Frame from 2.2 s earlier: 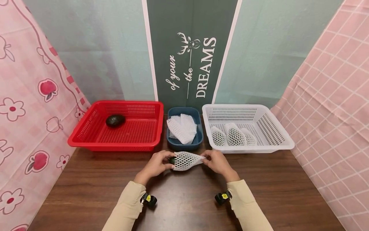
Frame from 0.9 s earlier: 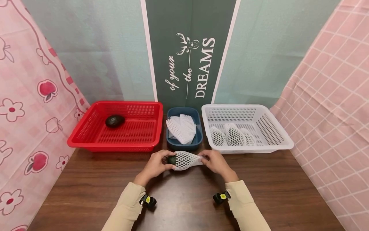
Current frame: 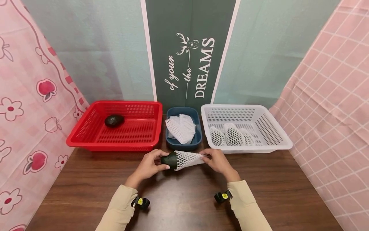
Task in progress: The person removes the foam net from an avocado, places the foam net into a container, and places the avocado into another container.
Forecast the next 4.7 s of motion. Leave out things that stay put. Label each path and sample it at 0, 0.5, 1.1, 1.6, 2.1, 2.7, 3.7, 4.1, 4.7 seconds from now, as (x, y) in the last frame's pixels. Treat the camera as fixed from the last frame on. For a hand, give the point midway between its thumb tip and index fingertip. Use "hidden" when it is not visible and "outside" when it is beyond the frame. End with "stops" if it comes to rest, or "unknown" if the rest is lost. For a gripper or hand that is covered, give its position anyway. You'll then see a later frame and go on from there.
dark green avocado: (172, 160) (166, 160) (161, 162) (152, 162) (147, 163) (143, 164) (139, 160) (138, 157) (137, 150)
white foam net sleeve: (188, 160) (190, 159) (190, 158) (189, 151) (190, 136) (188, 120) (188, 125) stops
left hand: (172, 164) (165, 164) (161, 164) (151, 166) (145, 166) (141, 167) (136, 163) (135, 160) (134, 153)
right hand: (204, 159) (207, 159) (207, 159) (206, 154) (206, 139) (202, 126) (195, 139) (192, 143) (184, 147)

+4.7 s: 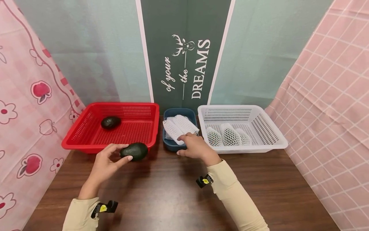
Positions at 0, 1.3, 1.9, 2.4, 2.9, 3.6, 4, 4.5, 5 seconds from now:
dark green avocado: (134, 151) (130, 141) (114, 140) stops
left hand: (131, 154) (134, 139) (146, 146) (158, 146) (168, 148) (180, 152) (184, 154) (189, 157) (195, 156)
right hand: (181, 148) (169, 149) (174, 149) (185, 147) (194, 145) (209, 141) (215, 139) (223, 138) (228, 136)

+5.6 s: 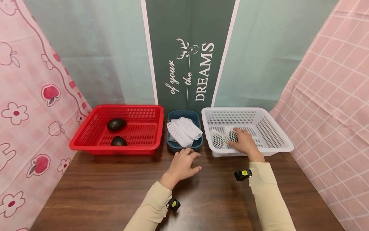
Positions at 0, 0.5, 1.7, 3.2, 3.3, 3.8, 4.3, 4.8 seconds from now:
dark green avocado: (234, 137) (233, 137) (234, 132) (210, 136) (208, 137) (201, 142) (195, 148) (189, 153)
white foam net sleeve: (232, 135) (232, 135) (232, 129) (208, 134) (206, 134) (198, 140) (192, 146) (185, 152)
left hand: (204, 163) (207, 168) (204, 161) (181, 162) (179, 162) (173, 165) (169, 166) (165, 167)
right hand: (236, 136) (238, 137) (239, 132) (214, 137) (211, 137) (203, 142) (197, 149) (191, 155)

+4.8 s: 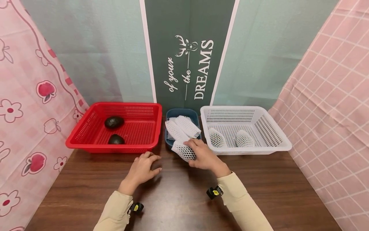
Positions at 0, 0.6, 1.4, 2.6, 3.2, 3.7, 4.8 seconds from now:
dark green avocado: (187, 153) (182, 160) (181, 162) (183, 157) stops
white foam net sleeve: (184, 151) (179, 158) (177, 160) (181, 157) (181, 157) (182, 158) (184, 158)
left hand: (163, 166) (158, 167) (156, 166) (167, 161) (168, 159) (172, 159) (175, 161)
right hand: (190, 154) (186, 161) (184, 163) (195, 157) (196, 158) (197, 158) (199, 159)

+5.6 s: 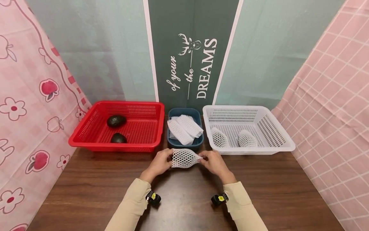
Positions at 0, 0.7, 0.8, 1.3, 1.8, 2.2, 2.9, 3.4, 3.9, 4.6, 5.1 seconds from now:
dark green avocado: (183, 158) (182, 158) (182, 158) (181, 159) (181, 159) (182, 159) (180, 159) (179, 158) (178, 159) (176, 160) (172, 160)
white foam net sleeve: (186, 158) (187, 159) (187, 159) (188, 159) (188, 159) (187, 160) (188, 160) (189, 159) (190, 160) (192, 160) (195, 160)
right hand: (203, 161) (206, 161) (206, 161) (207, 162) (204, 160) (199, 160) (202, 160) (204, 160) (205, 160) (207, 160) (210, 161)

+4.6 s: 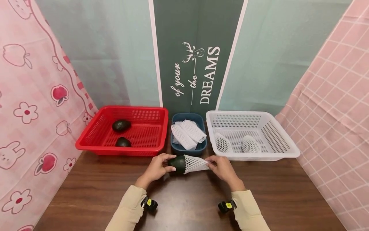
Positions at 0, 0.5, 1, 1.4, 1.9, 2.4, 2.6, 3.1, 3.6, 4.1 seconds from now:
dark green avocado: (179, 164) (175, 164) (174, 164) (169, 165) (161, 166) (153, 168) (151, 169) (147, 171) (148, 170) (146, 167)
white foam net sleeve: (195, 164) (198, 164) (198, 164) (197, 160) (195, 148) (194, 132) (191, 130) (192, 128) (190, 129) (188, 130)
left hand: (178, 165) (174, 165) (173, 165) (167, 167) (159, 167) (151, 170) (149, 171) (145, 172) (145, 171) (143, 168)
right hand: (210, 165) (213, 165) (213, 165) (214, 162) (210, 150) (206, 137) (203, 133) (203, 127) (203, 129) (203, 137)

